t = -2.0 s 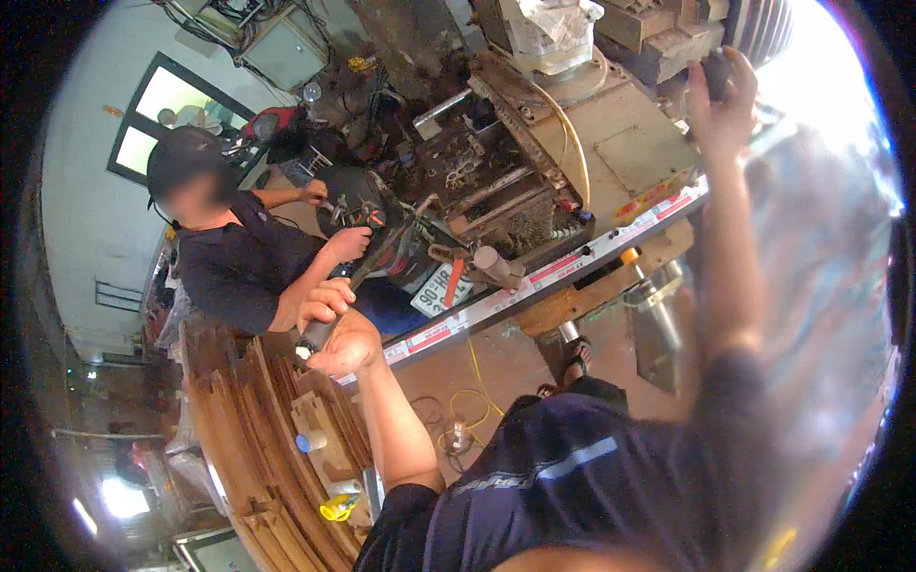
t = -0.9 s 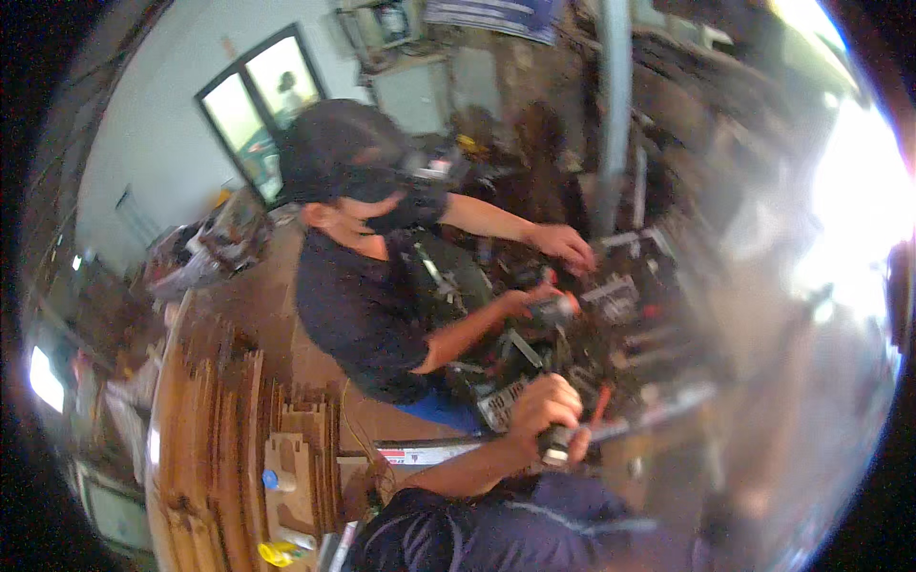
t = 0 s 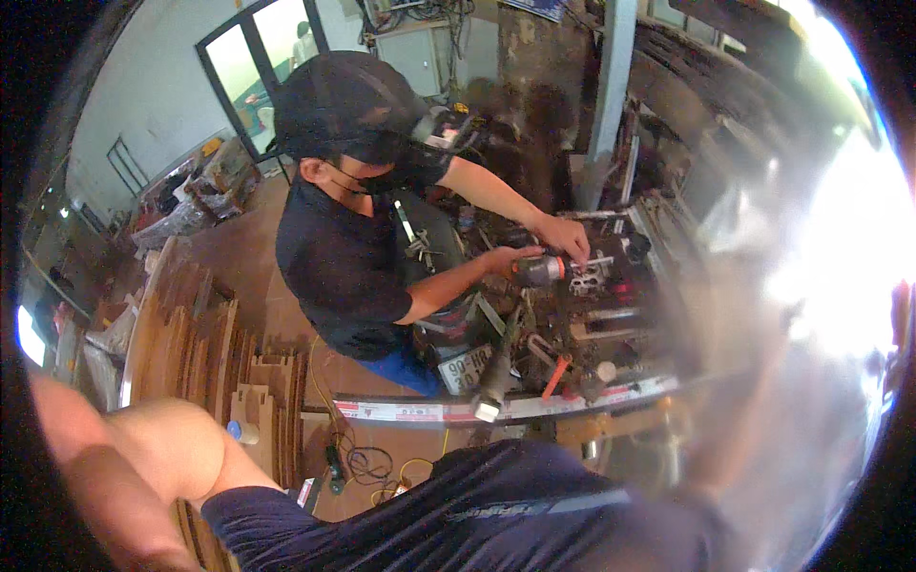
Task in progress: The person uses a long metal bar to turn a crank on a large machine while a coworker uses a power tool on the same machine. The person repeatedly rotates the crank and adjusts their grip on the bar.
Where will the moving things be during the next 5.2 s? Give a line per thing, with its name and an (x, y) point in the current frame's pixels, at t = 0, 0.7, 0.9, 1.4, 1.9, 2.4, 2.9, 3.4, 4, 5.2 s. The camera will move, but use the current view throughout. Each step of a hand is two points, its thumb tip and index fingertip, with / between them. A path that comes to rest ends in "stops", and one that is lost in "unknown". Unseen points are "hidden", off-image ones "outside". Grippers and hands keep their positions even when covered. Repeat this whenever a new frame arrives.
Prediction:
left hand: (259, 382)/(187, 314) (341, 431)/(292, 361) (361, 439)/(320, 376) (362, 498)/(282, 432) (505, 476)/(516, 391) (524, 399)/(503, 390) (523, 399)/(500, 387) (518, 394)/(498, 386) (509, 396)/(486, 387) (509, 397)/(485, 391)

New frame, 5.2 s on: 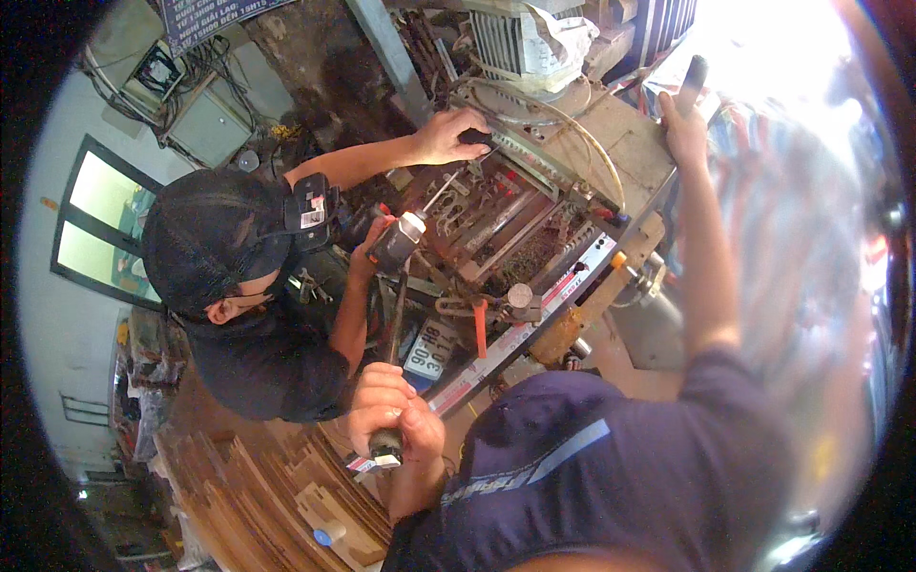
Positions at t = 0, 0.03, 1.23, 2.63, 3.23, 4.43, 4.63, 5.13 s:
long metal lever bar with black grip: (391, 360) (391, 361) (418, 349) (421, 344) (423, 344) (411, 323) stops
left hand: (413, 412)/(395, 415) (413, 411)/(394, 414) (396, 402)/(382, 408) (391, 402)/(383, 408) (386, 405)/(378, 407) (334, 397)/(339, 401) (334, 395)/(337, 397) (320, 397)/(326, 401)

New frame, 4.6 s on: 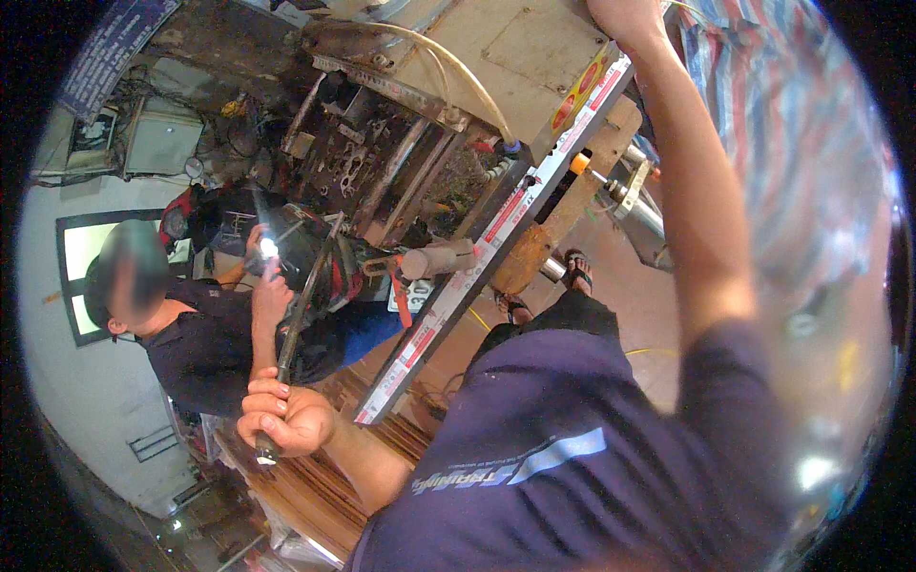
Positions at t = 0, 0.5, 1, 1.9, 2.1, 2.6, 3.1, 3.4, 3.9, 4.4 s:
long metal lever bar with black grip: (288, 352) (290, 343) (289, 346) (290, 402) (290, 411) (285, 421) (286, 414) (290, 405) (299, 398) (328, 395)
left hand: (260, 419)/(268, 416) (254, 421)/(264, 419) (247, 426)/(256, 423) (286, 480)/(296, 409) (287, 465)/(300, 404) (288, 459)/(299, 399) (292, 455)/(296, 397) (305, 388)/(300, 405) (298, 398)/(305, 405) (346, 433)/(346, 430)

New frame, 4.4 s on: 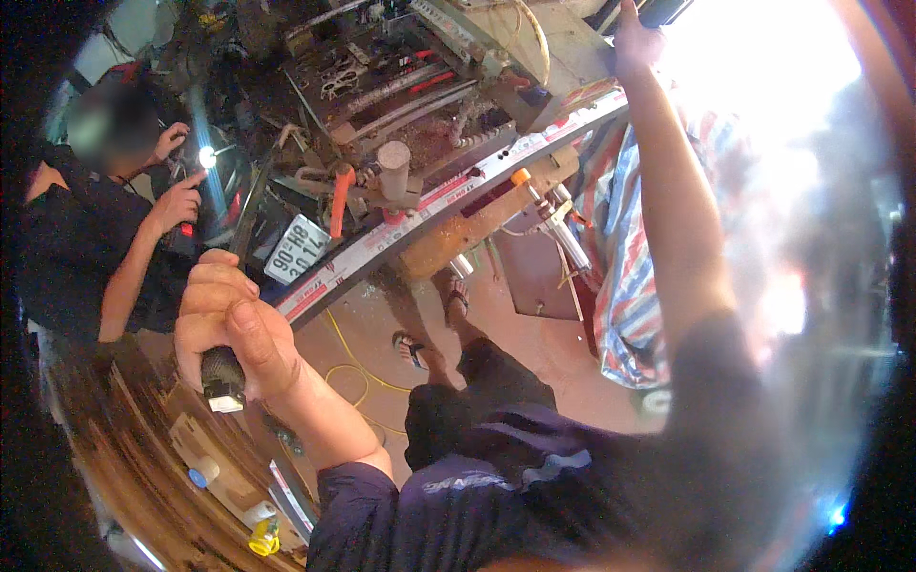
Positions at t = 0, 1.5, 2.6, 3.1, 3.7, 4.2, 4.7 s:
long metal lever bar with black grip: (243, 243) (341, 280) (348, 279) (348, 271) (353, 277) stops
black machine handle: (655, 11) (644, 58) (679, 31) hidden hidden (678, 35) (669, 37)
left hand: (246, 311)/(239, 317) (417, 452)/(411, 434) (369, 424)/(370, 453) (397, 395)/(380, 431) stops
right hand: (625, 9)/(627, 21) (635, 30)/(633, 44) (646, 17)/(655, 26) (642, 51)/(646, 45) (646, 26)/(645, 20) (639, 27)/(651, 10) (634, 21)/(642, 25)

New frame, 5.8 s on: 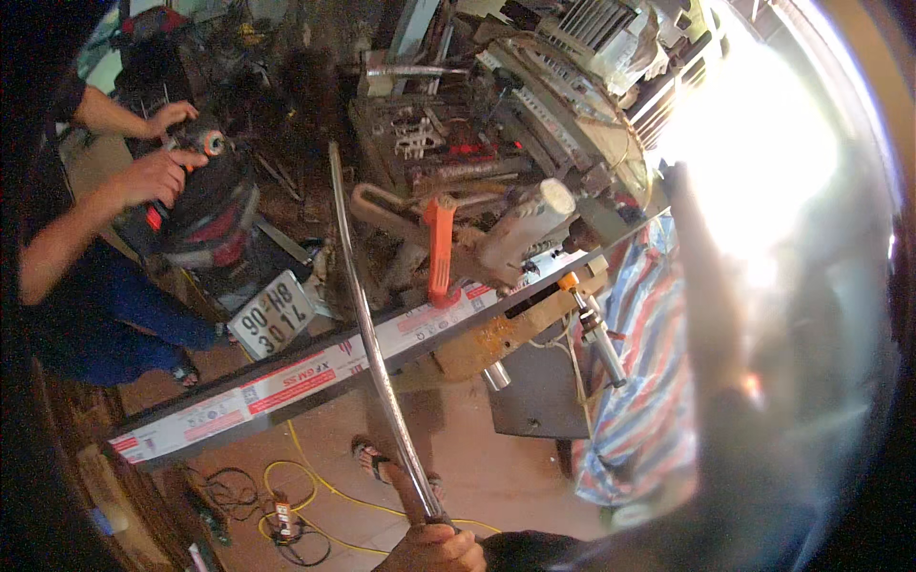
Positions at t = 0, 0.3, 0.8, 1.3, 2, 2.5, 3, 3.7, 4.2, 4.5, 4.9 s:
long metal lever bar with black grip: (375, 360) (368, 369) (360, 386) (349, 379) (337, 380) (324, 389) (351, 380) (339, 392) (345, 392) (337, 391) (331, 398)
black machine handle: (688, 163) (682, 165) (674, 157) (676, 160) (671, 153) (674, 153) (678, 161) (677, 158) stops
left hand: (428, 553)/outside outside/(471, 559) (418, 441)/(383, 418) (398, 443)/(376, 430) (378, 444)/(359, 432) (364, 447)/(346, 434) (393, 446)/(376, 438) (382, 454)/(360, 444) (387, 452)/(367, 444) (379, 452)/(361, 442) (373, 453)/(355, 443)
right hand: (674, 141)/(671, 147) (664, 145)/(655, 161) stops

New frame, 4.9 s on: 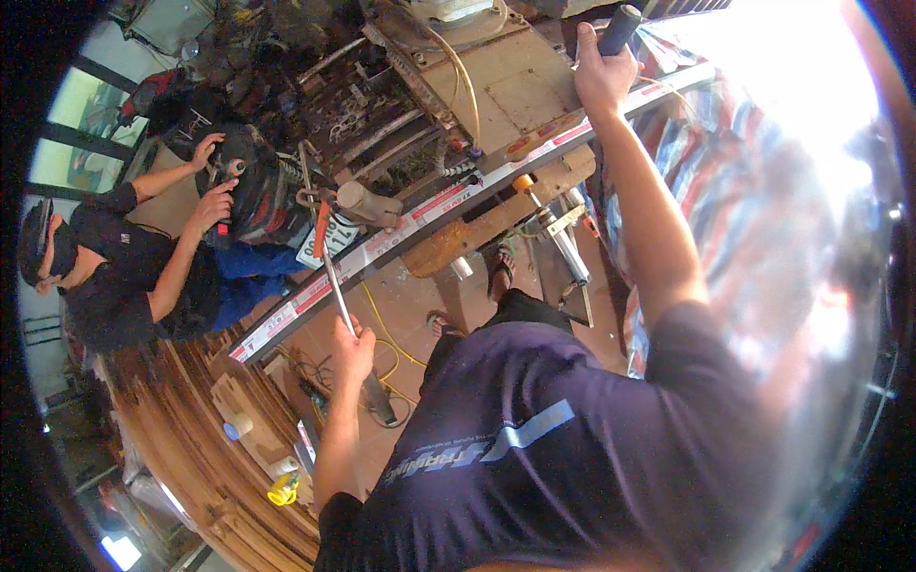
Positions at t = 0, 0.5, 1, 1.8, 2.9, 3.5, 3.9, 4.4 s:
long metal lever bar with black grip: (339, 297) (343, 297) (339, 297) (358, 318) (351, 292) (279, 307) (196, 268) (200, 273)
black machine handle: (617, 33) (619, 31) (616, 33) (626, 33) (620, 32) (630, 11) outside (635, 2)
left hand: (367, 330)/(356, 323) (370, 331)/(358, 323) (368, 330)/(357, 324) (399, 430)/(403, 398) (397, 411)/(398, 389) (323, 368)/(306, 373) (190, 255)/(195, 272) (190, 265)/(194, 275)
right hand: (581, 24)/(588, 44) (584, 20)/(587, 34) (581, 24)/(585, 42) (587, 29)/(595, 40) (587, 25)/(594, 36) (594, 4)/(603, 22) outside/(605, 9) outside/(604, 11)

